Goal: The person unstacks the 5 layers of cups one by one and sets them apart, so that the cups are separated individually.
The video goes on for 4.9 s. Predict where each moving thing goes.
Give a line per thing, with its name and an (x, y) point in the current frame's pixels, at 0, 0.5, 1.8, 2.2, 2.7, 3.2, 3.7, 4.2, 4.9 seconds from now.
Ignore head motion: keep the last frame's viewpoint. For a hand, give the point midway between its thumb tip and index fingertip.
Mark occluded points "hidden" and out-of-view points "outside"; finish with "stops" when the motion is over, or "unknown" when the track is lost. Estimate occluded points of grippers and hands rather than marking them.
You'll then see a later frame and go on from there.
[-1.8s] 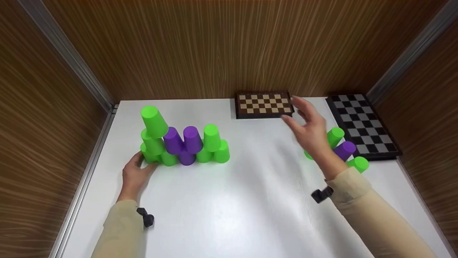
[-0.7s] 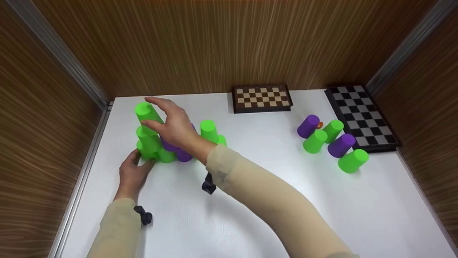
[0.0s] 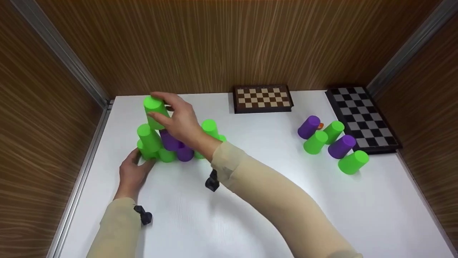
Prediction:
green plastic cup: (155, 112) (215, 105) (324, 150) (327, 158) (328, 160) (328, 160) (331, 158) stops
right hand: (157, 102) (220, 96) (333, 140) (336, 148) (338, 151) (337, 150) (336, 130) (266, 116) (214, 124)

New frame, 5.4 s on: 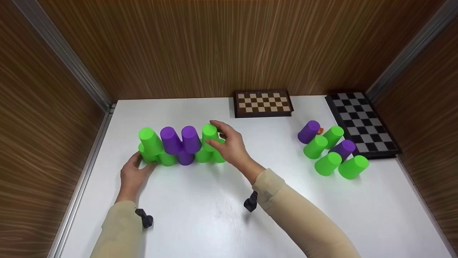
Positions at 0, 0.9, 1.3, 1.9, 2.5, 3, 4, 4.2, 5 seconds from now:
green plastic cup: (210, 136) (268, 125) (286, 130) stops
purple plastic cup: (191, 139) (191, 139) (191, 139) (191, 139) (191, 139) (191, 139) (191, 139) (191, 139) (199, 134)
right hand: (212, 129) (274, 118) (293, 121) (295, 123) (294, 124) (294, 118) (199, 124) (192, 129) (203, 126)

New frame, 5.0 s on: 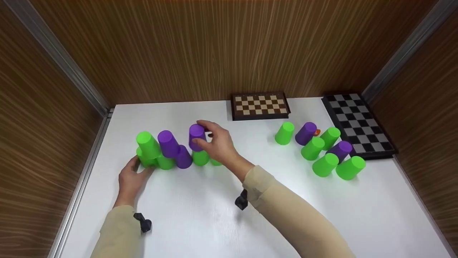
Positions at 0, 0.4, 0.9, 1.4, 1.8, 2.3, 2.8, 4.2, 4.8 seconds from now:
purple plastic cup: (197, 137) (230, 131) (270, 136) (284, 144) (286, 146) stops
right hand: (201, 129) (237, 123) (277, 127) (292, 136) (295, 138) (296, 138) (297, 139) (220, 117) (172, 132)

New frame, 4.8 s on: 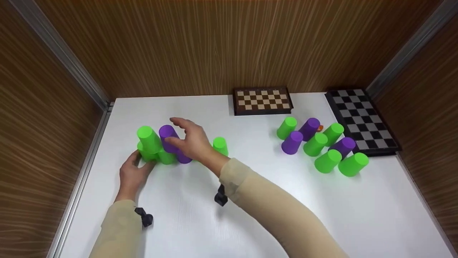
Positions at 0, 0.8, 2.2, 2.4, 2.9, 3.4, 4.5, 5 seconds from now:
purple plastic cup: (168, 138) (184, 133) (296, 158) (300, 161) stops
right hand: (173, 127) (186, 125) (303, 149) (307, 152) (309, 152) (309, 152) (285, 119) (194, 110)

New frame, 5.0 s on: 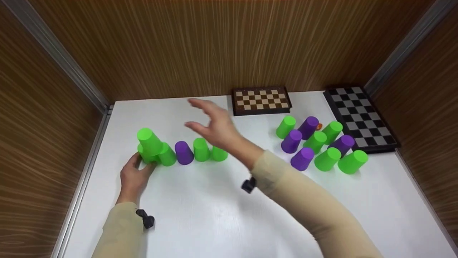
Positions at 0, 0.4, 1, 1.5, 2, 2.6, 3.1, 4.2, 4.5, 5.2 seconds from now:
green plastic cup: (150, 142) (150, 142) (150, 139) (183, 118) (237, 113) (260, 127) stops
right hand: (193, 111) (153, 124) (150, 131) (185, 109) (241, 104) (266, 116) (268, 118) (259, 108) (237, 122) (221, 141)

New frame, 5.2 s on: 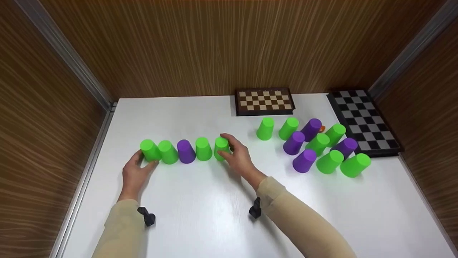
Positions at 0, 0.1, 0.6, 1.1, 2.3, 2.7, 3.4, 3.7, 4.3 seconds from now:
green plastic cup: (221, 148) (222, 148) (237, 145) (262, 144) (269, 144) stops
right hand: (223, 141) (224, 141) (241, 136) (266, 135) (274, 135) (274, 135) (271, 124) (239, 124) (206, 140)

